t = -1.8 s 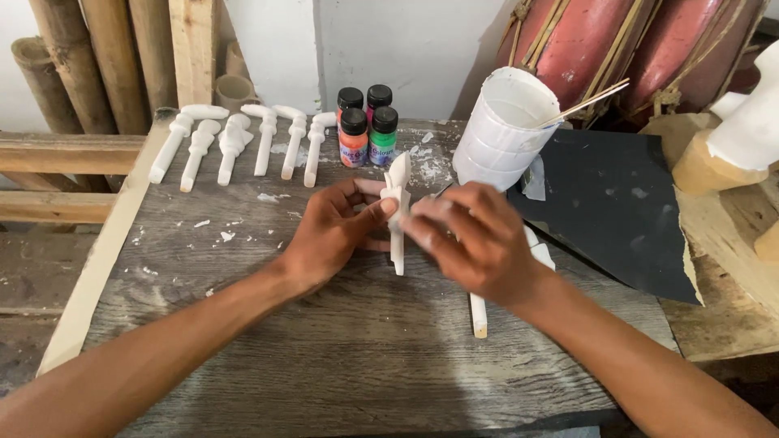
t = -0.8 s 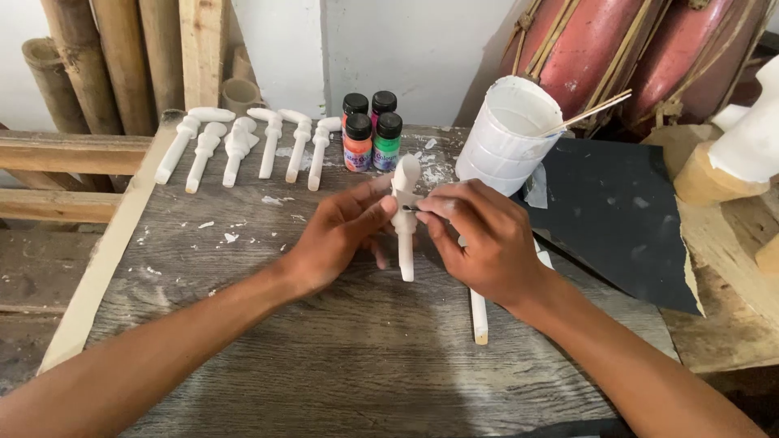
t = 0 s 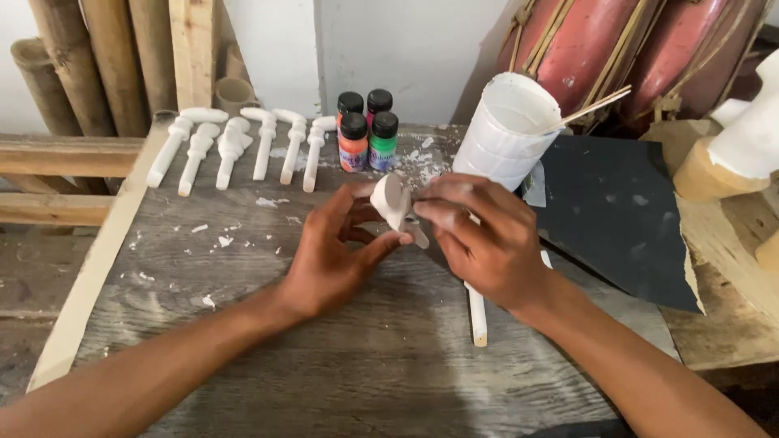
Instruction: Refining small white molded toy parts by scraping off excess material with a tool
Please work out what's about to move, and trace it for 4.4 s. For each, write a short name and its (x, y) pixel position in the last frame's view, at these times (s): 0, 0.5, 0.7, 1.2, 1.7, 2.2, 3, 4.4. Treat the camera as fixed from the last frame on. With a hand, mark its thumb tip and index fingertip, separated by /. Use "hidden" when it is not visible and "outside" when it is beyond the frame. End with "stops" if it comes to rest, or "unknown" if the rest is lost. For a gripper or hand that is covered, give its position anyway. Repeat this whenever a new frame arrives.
white molded toy leg: (397, 208) (398, 209) (400, 214) (402, 219) (404, 230) (407, 230) (404, 218) (400, 211)
left hand: (408, 240)/(391, 187) (403, 232)/(394, 174) (401, 226)/(392, 164) (407, 237)/(401, 174) (408, 232)/(414, 179) (405, 240)/(407, 185) (405, 234)/(420, 201) (400, 229)/(412, 191)
right hand: (424, 202)/(413, 211) (419, 217)/(409, 223) (432, 197)/(423, 207) (425, 202)/(411, 217) (423, 206)/(413, 220) stops

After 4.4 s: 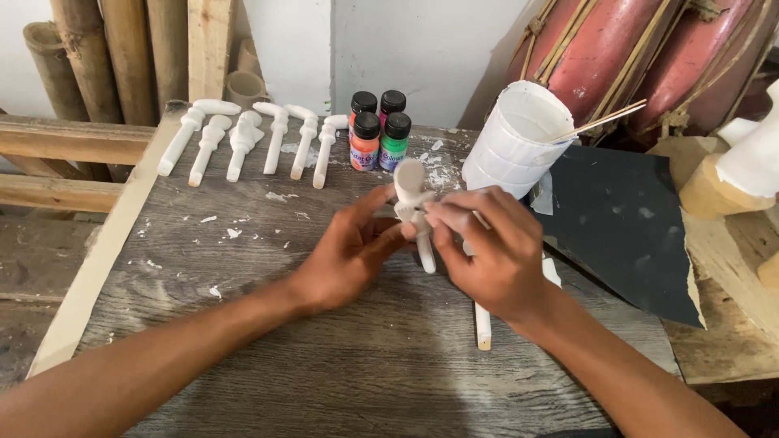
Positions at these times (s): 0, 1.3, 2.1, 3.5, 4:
right hand: (434, 209)/(430, 212) (436, 216)/(433, 220) (429, 213)/(427, 210) (425, 220)/(412, 229) (423, 219)/(416, 224)

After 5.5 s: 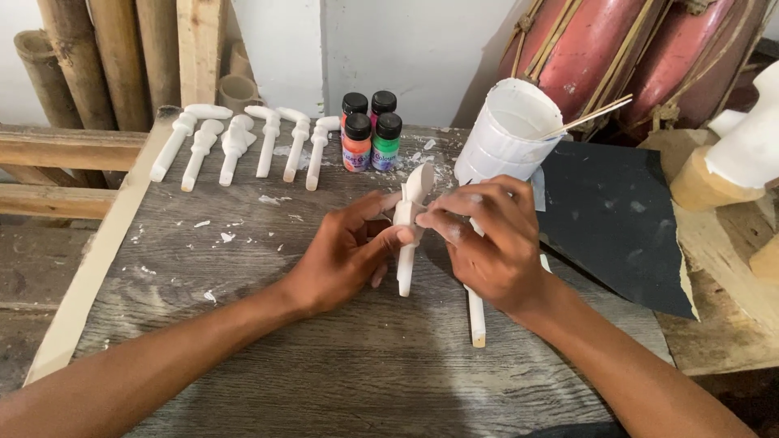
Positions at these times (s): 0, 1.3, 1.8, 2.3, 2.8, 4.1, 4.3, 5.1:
white molded toy leg: (408, 221) (405, 208) (407, 207) (406, 207) (408, 219) (405, 216) (401, 206) (401, 214)
small metal loop scraping tool: hidden hidden hidden (421, 219) hidden hidden (439, 214) (422, 204)
left hand: (411, 231)/(416, 191) (414, 230)/(413, 173) (409, 229)/(409, 180) (408, 233)/(407, 184) (408, 226)/(419, 196) (406, 226)/(413, 201) (404, 218)/(400, 190) (411, 233)/(416, 200)
right hand: (435, 210)/(422, 224) (433, 212)/(423, 214) (436, 206)/(424, 206) (433, 207)/(420, 214) (430, 211)/(429, 221) (431, 207)/(431, 213) (437, 212)/(434, 209) (430, 203)/(424, 203)

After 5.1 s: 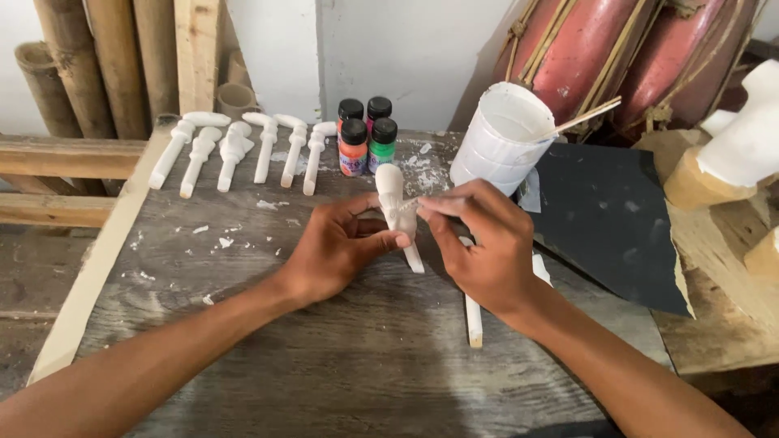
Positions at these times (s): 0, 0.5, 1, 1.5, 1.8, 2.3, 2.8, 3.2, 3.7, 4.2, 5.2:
left hand: (408, 234)/(413, 201) (413, 237)/(412, 202) (415, 242)/(414, 201) (410, 237)/(416, 210) (413, 232)/(420, 209) (407, 227)/(415, 208) (408, 228)/(417, 222) (404, 228)/(415, 217) stops
right hand: (425, 204)/(420, 204) (422, 202)/(425, 198) (429, 195)/(430, 191) (422, 203)/(421, 200) (421, 202)/(422, 199) (419, 199)/(420, 197) (409, 205)/(411, 201) stops

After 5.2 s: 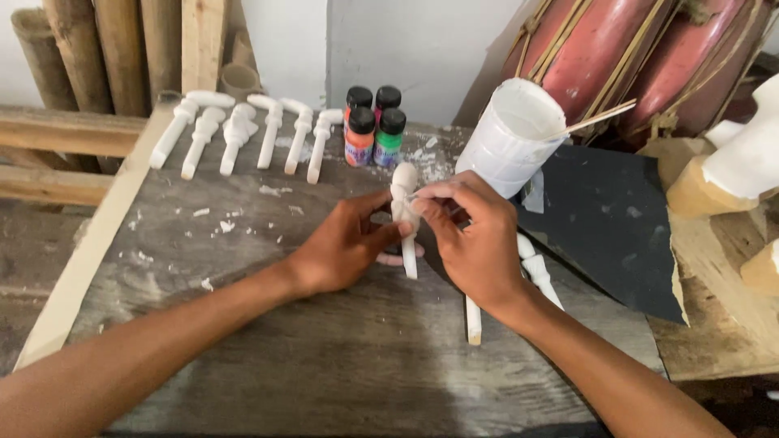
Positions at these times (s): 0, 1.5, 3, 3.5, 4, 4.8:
right hand: (418, 196)/(423, 193) (428, 184)/(430, 181) (420, 197)/(418, 196) (424, 196)/(422, 196) (416, 197)/(418, 196) (415, 198)/(417, 193)

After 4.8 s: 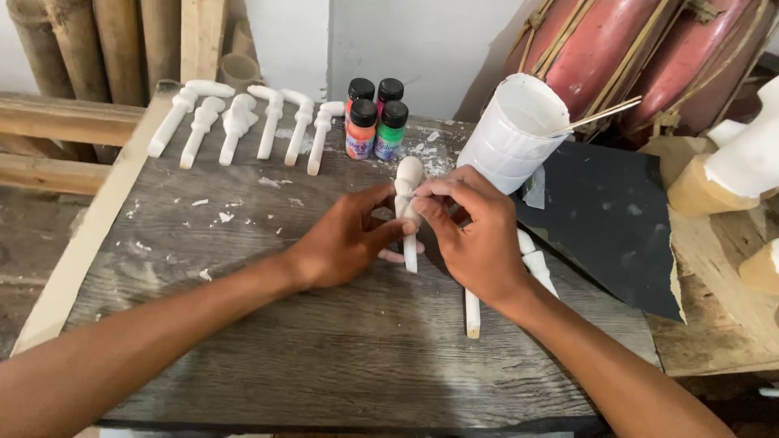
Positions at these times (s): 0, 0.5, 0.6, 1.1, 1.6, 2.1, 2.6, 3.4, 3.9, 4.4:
white molded toy leg: (408, 208) (405, 219) (405, 213) (405, 208) (381, 184) (384, 183) (403, 185) (410, 203) (403, 206) (404, 205)
small metal loop scraping tool: (416, 196) (416, 203) (420, 200) (437, 182) (429, 192) (417, 199) (419, 196) (421, 203) hidden hidden
left hand: (408, 225)/(421, 203) (411, 237)/(416, 218) (413, 235)/(407, 208) (416, 231)/(401, 201) (404, 204)/(374, 175) (398, 195)/(370, 172) (406, 211)/(392, 166) (398, 208)/(421, 209) (393, 204)/(415, 214) (401, 204)/(421, 202)
right hand: (414, 195)/(417, 191) (419, 199)/(420, 197) (430, 188)/(431, 186) (441, 180)/(446, 179) (433, 187)/(437, 187) (422, 197)/(424, 195) (423, 194)/(425, 193) (435, 196)/(420, 197) (429, 200)/(416, 209) (421, 215)/(420, 221)

